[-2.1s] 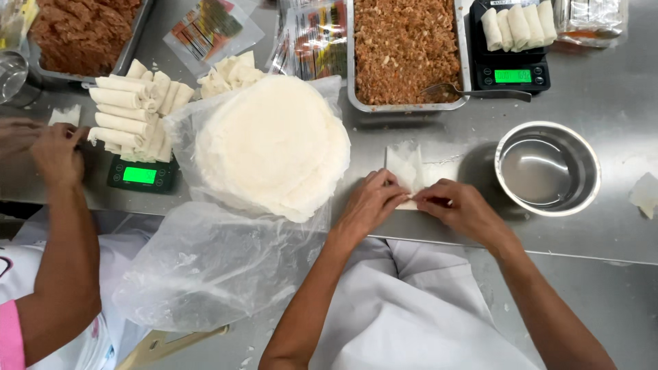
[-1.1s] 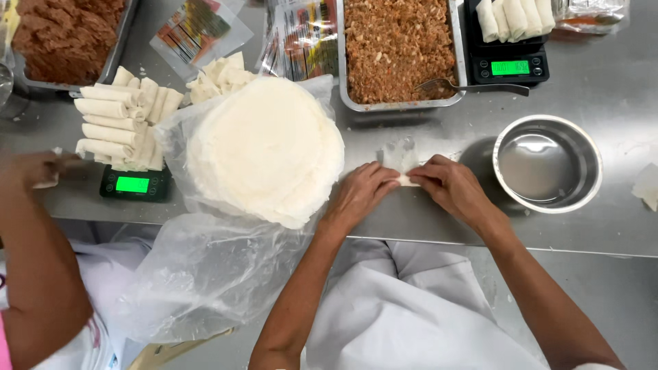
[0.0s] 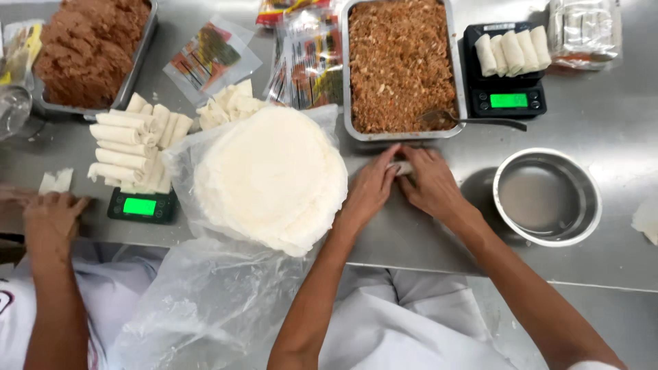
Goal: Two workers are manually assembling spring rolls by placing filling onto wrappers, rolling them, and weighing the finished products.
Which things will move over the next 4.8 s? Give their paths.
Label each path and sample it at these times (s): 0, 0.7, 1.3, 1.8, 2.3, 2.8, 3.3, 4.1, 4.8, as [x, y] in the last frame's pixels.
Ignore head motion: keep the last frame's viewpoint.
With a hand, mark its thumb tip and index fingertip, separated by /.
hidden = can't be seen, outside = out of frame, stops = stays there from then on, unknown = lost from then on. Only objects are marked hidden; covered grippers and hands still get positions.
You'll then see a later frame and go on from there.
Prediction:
white spring roll: [403, 168] [519, 52] [527, 57] stops
thin white spring roll wrapper: hidden [277, 176] [386, 265] [420, 204] [420, 214] [422, 217] [428, 218] [436, 218] [426, 220]
left hand: [394, 169]/[403, 146] [311, 211]/[294, 190] [366, 250]/[368, 217] [342, 206]/[367, 204] [360, 222]/[358, 207] [366, 226]/[352, 201] [381, 237]/[373, 211] [380, 230]/[372, 212] [378, 227]/[381, 210]
right hand: [402, 181]/[399, 151] [497, 55]/[516, 45] [392, 226]/[381, 216] [379, 228]/[383, 212] [388, 243]/[384, 238] [381, 231]/[380, 225] [388, 226]/[387, 224] [397, 229]/[394, 231] [411, 233]/[406, 226]

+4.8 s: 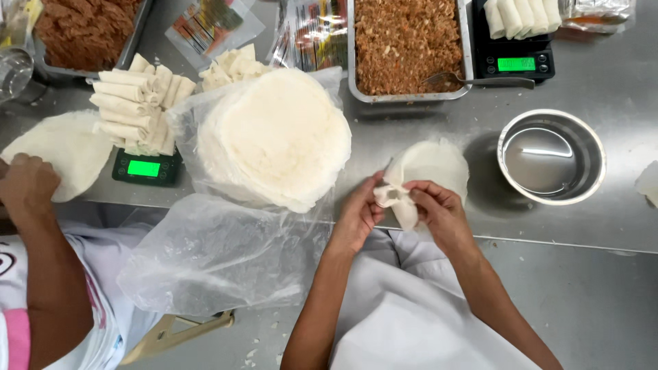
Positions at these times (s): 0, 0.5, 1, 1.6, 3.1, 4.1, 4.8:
thin white spring roll wrapper: [428, 181] [416, 195] [414, 191] [400, 197] [449, 161] [425, 165] [398, 166]
thin white spring roll wrapper: hidden hidden hidden hidden [303, 161] [274, 137] [274, 137]
metal fork: [478, 80] [478, 80] [478, 80] [478, 80] [478, 80] [478, 80] [456, 57]
left hand: [380, 188]/[383, 173] [402, 206]/[399, 183] [386, 189]/[389, 181] [382, 191]/[387, 175] [252, 148]/[255, 133] [383, 163]/[397, 144] [399, 203]/[390, 185]
right hand: [412, 193]/[408, 187] [419, 190]/[423, 167] [426, 193]/[436, 174] [420, 199]/[412, 180] [484, 151]/[491, 150] [456, 139]/[451, 131] [484, 62]/[465, 54]

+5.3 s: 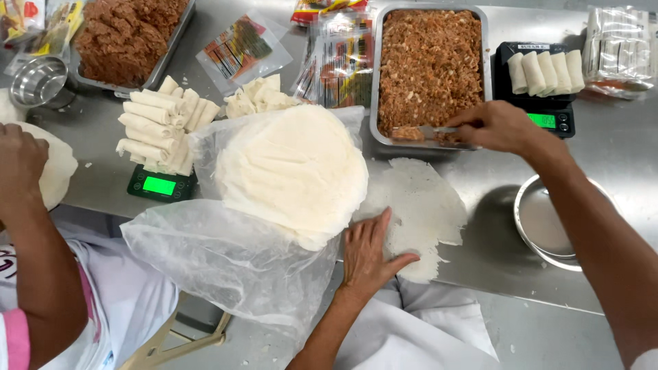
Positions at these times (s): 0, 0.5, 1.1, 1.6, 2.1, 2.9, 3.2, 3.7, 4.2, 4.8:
thin white spring roll wrapper: [413, 214] [411, 214] [409, 200] [409, 196] [407, 217] [413, 224] [412, 218] [415, 214] [407, 208] [405, 181]
metal fork: [440, 131] [458, 128] [480, 125] stops
left hand: [418, 257]/[387, 208] [419, 288]/[410, 255] [406, 244]/[406, 212] [419, 236]/[422, 225] [396, 244]/[405, 238] [428, 271]/[423, 245] [411, 244]/[417, 237] [414, 234]/[414, 222] [408, 223]/[409, 208] [403, 193]/[412, 156]
right hand: [457, 134]/[447, 132] [499, 187]/[476, 173] [414, 239]/[410, 236] [444, 230]/[442, 222] [425, 257]/[411, 249] [442, 192]/[413, 182] [433, 210]/[422, 195] [423, 227]/[420, 222] [420, 218]/[415, 210] [412, 197]/[407, 163]

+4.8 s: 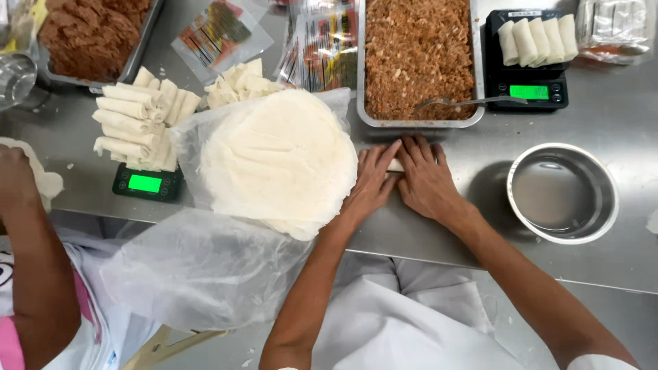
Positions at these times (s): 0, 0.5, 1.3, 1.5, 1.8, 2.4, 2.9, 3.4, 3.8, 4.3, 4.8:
thin white spring roll wrapper: [397, 164] [441, 175] [543, 38] stops
thin white spring roll wrapper: [280, 160] [280, 160] [294, 174] [344, 203] [409, 158] [408, 200] [407, 202] [404, 202] [404, 187] [403, 177] [390, 181]
metal fork: [471, 102] [471, 102] [471, 102] [471, 102] [471, 102] [466, 103] [465, 111] [474, 110] [482, 109] stops
left hand: [395, 177]/[401, 138] [447, 190]/[452, 159] [297, 182]/[308, 176] [258, 162]/[317, 152] [375, 174]/[378, 152] [400, 236]/[393, 216] [408, 244]/[384, 200] [406, 272]/[382, 217] [395, 219]/[397, 215] [404, 215]/[405, 208] [410, 226]/[411, 209]
right hand: [405, 180]/[398, 145] [467, 167]/[457, 160] [384, 185]/[368, 139] [356, 217]/[344, 201] [453, 155]/[446, 153] [481, 101]/[475, 91] [492, 104]/[476, 106] [494, 201]/[470, 183] [449, 156]/[435, 149] [424, 211]/[430, 205] [418, 212]/[415, 205]

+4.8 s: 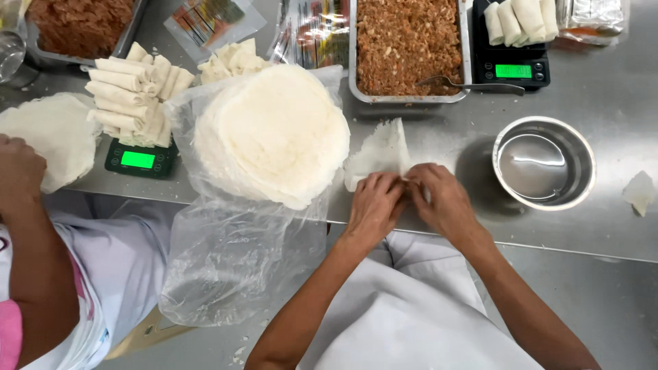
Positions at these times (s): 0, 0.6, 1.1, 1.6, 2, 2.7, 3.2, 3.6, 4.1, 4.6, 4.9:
thin white spring roll wrapper: [382, 159] [392, 175] [392, 175] [393, 174] [395, 167] [393, 168] [382, 150] [399, 136] [543, 12] stops
left hand: [402, 200]/[403, 183] [397, 203]/[400, 186] [410, 219]/[402, 194] [396, 203]/[399, 189] [399, 182]/[396, 181] [390, 178]/[391, 166] [379, 157]/[379, 129] [392, 127]/[397, 104] [330, 188]/[309, 144] [255, 134]/[269, 137] [222, 186]/[209, 173]
right hand: [410, 185]/[407, 178] [449, 202]/[438, 189] [433, 155]/[407, 148] [421, 172]/[412, 155] [405, 189]/[402, 180] [406, 170]/[401, 165] [398, 187]/[383, 148] [398, 152]/[396, 124] [553, 2]/outside [308, 166]/[292, 136] [284, 178]/[275, 164]

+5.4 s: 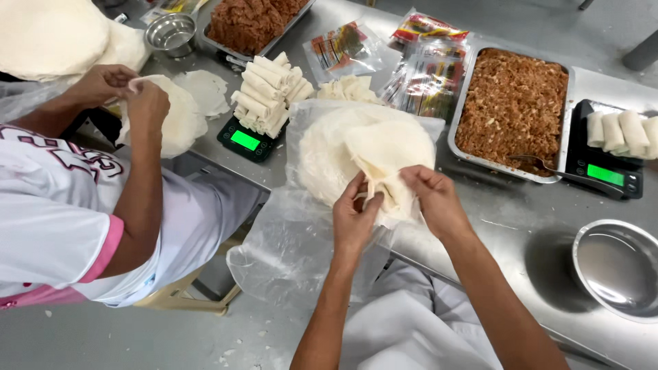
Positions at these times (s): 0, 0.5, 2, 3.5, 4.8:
round white wrapper sheets: [391, 170] [403, 190] [457, 239] [464, 250] [456, 243]
bunch of round white wrappers: hidden hidden hidden [598, 290] [369, 149]
left hand: [384, 196]/[361, 170] [386, 195]/[392, 179] [426, 250]/[418, 231] [421, 216]/[418, 217] [402, 224]/[435, 233]
right hand: [406, 175]/[401, 173] [394, 180]/[396, 159] [449, 253]/[443, 250] [512, 217]/[492, 213] [512, 213]/[505, 187]

